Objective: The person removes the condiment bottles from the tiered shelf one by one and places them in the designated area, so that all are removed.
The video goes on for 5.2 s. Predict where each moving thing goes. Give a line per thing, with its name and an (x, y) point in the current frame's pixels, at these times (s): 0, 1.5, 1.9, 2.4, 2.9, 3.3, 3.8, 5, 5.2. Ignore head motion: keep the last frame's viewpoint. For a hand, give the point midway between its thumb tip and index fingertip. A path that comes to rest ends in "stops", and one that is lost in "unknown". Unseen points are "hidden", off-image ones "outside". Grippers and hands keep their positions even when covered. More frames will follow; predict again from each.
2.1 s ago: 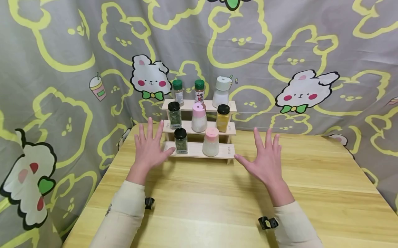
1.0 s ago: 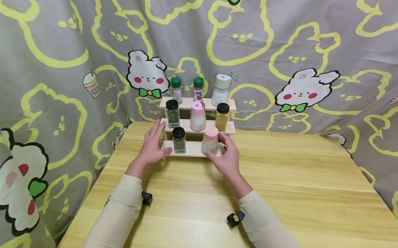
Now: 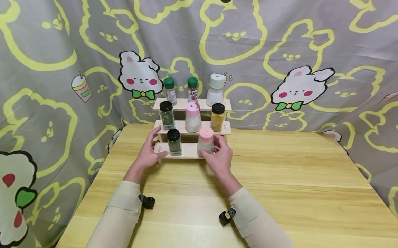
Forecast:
glass shaker with peach-pink lid: (205, 141) (231, 140) (240, 138) (246, 134) (246, 132) stops
right hand: (205, 143) (231, 142) (240, 139) (246, 135) (247, 132) (246, 131) (245, 132) (247, 137) (248, 138)

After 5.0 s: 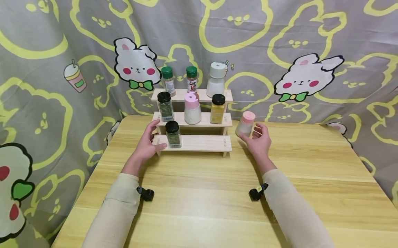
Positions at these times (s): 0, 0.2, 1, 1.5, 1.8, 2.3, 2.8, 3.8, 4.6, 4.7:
right hand: (249, 130) (250, 131) (241, 135) (223, 137) (212, 137) (197, 138) (182, 136) (171, 134) stops

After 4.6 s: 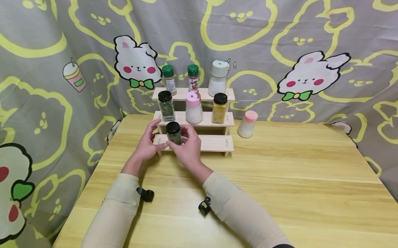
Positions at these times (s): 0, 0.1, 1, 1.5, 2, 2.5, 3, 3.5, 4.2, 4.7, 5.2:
black-lidded jar of green herbs: (174, 134) (174, 135) (181, 141) (186, 143) (194, 145) (207, 145) (223, 145) (241, 146) (264, 144) (271, 137) (273, 132)
right hand: (172, 134) (172, 135) (178, 141) (184, 143) (192, 146) (206, 147) (223, 146) (241, 147) (264, 144) (271, 137) (274, 131)

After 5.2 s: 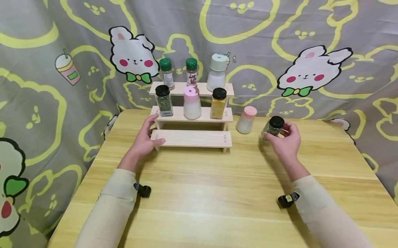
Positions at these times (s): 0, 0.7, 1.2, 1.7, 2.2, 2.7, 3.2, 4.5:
right hand: (274, 127) (274, 123) (273, 122) (273, 121) (273, 122) (276, 126) (278, 131) (256, 131)

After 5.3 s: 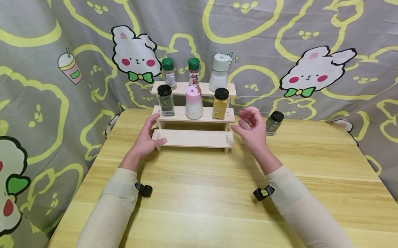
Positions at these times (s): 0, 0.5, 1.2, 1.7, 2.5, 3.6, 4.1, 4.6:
black-lidded jar of yellow powder: (220, 103) (220, 103) (220, 103) (220, 103) (219, 105) (227, 113) (235, 120) (247, 126)
right hand: (238, 118) (232, 110) (223, 103) (220, 102) (219, 104) (227, 113) (235, 119) (246, 126)

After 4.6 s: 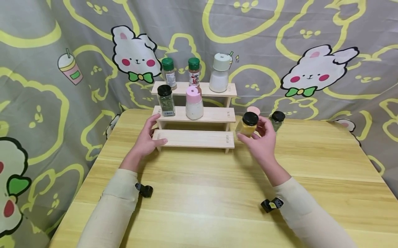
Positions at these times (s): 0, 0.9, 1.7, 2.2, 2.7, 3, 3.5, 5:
black-lidded jar of yellow powder: (248, 126) (267, 133) (284, 134) (292, 133) (294, 131) (294, 130) (293, 127) (293, 126)
right hand: (247, 126) (268, 132) (285, 135) (292, 134) (295, 132) (296, 131) (296, 128) (299, 130)

